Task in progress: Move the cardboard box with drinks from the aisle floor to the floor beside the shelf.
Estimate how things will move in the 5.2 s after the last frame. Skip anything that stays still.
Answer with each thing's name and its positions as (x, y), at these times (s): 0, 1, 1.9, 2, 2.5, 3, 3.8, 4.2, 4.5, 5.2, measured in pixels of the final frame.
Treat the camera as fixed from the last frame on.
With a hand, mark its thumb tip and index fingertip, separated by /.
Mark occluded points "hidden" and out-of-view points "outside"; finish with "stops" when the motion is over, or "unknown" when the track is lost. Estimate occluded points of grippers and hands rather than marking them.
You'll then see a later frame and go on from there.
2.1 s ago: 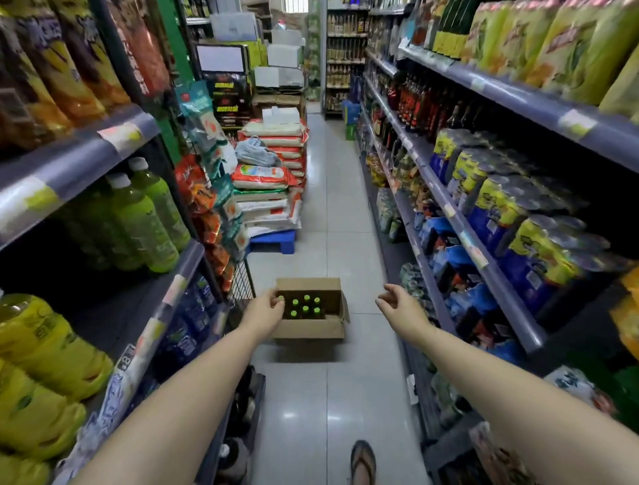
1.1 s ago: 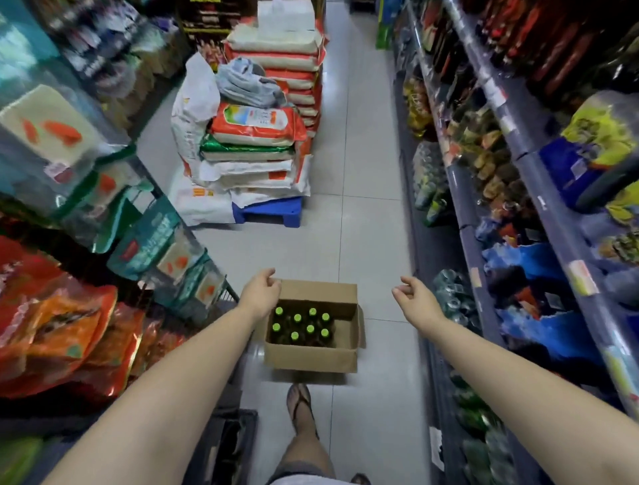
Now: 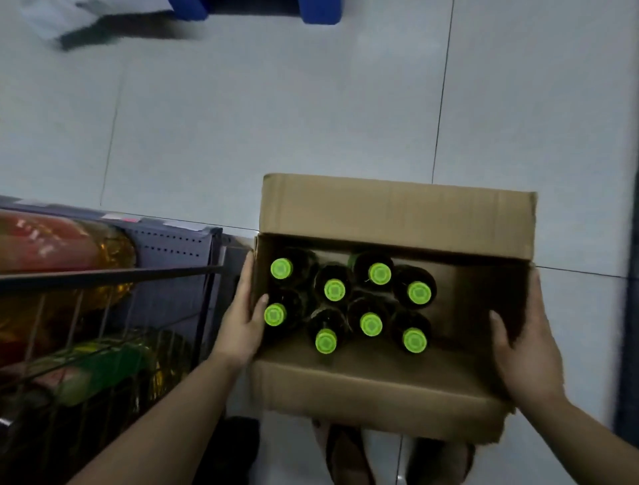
open cardboard box: (391, 310) (540, 389) hidden hidden hidden hidden hidden hidden hidden hidden
left hand: (269, 293)/(254, 250) (233, 341)/(216, 234) unknown
right hand: (492, 310)/(532, 264) outside unknown

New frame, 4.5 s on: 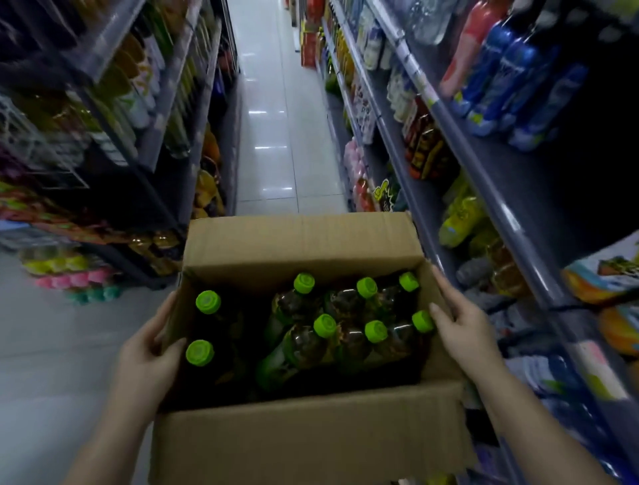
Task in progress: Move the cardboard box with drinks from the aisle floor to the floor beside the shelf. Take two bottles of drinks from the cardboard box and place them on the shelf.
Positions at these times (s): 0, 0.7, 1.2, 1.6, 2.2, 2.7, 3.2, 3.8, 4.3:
open cardboard box: (308, 342) (300, 208) (293, 148) (294, 146) (298, 203) (297, 221) (300, 225) (306, 225) (306, 225)
green tea bottle with green cap: (213, 363) (213, 363) (213, 363) (213, 363) (213, 363) (213, 363) (213, 363) (213, 363) (271, 200)
green tea bottle with green cap: (220, 318) (220, 318) (220, 318) (220, 318) (220, 318) (220, 318) (220, 318) (220, 318) (273, 188)
left hand: (188, 338)/(184, 291) (219, 155)/(215, 116) (229, 82)/(225, 55) (243, 91)/(240, 69) (260, 171)/(259, 157) (267, 190)/(266, 178) (267, 196)/(265, 183) (270, 191)/(269, 186) (274, 199)/(266, 198)
right hand: (430, 307)/(429, 266) (377, 137)/(374, 106) (354, 78)/(353, 54) (346, 86)/(346, 66) (332, 165)/(332, 154) (330, 188)/(331, 178) (330, 194)/(330, 179) (312, 182)/(312, 176) (272, 188)/(271, 182)

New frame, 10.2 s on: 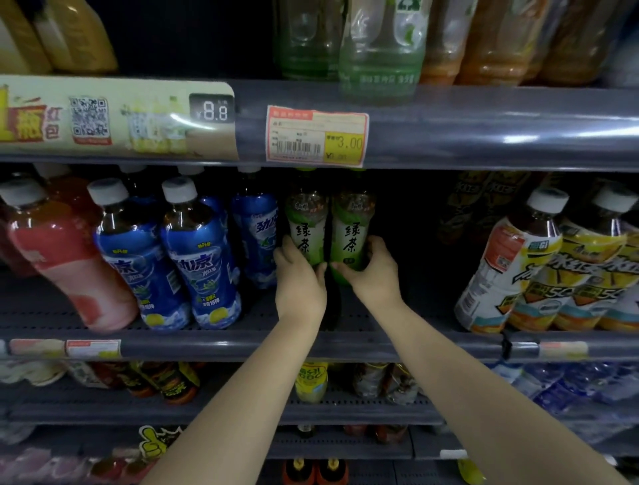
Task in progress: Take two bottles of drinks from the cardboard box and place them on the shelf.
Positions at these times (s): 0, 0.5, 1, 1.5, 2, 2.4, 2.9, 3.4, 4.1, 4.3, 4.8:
left hand: (320, 261)/(285, 235) (298, 289)/(284, 255) (72, 456)/(63, 430) outside outside outside outside outside outside outside outside
right hand: (332, 263)/(356, 239) (331, 262)/(343, 239) (43, 388)/(42, 375) outside outside outside outside outside outside outside outside

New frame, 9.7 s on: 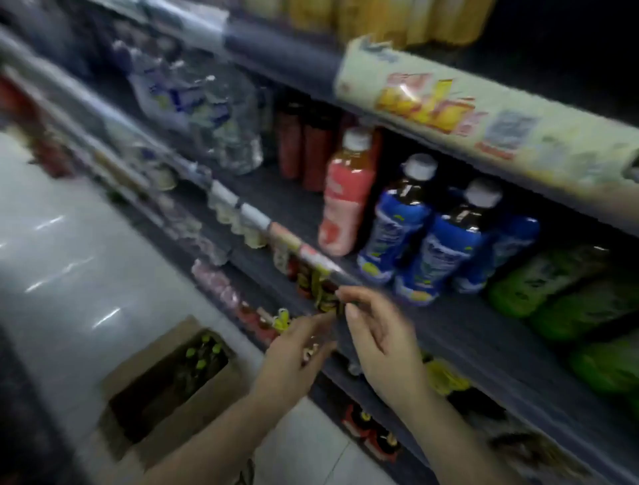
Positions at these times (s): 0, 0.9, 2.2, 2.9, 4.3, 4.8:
green tea bottle with green cap: (188, 364) (188, 364) (184, 373) (147, 380) (302, 328) (619, 390)
green tea bottle with green cap: (197, 375) (197, 375) (198, 382) (171, 368) (369, 359) outside
left hand: (335, 341)/(340, 316) (82, 406)/(75, 392) (187, 373)/(176, 368) (152, 379)/(136, 371) (301, 311)/(320, 260) outside
right hand: (347, 305)/(336, 291) (86, 347)/(80, 343) (191, 377)/(204, 377) (168, 368)/(173, 356) (406, 322)/(423, 303) outside

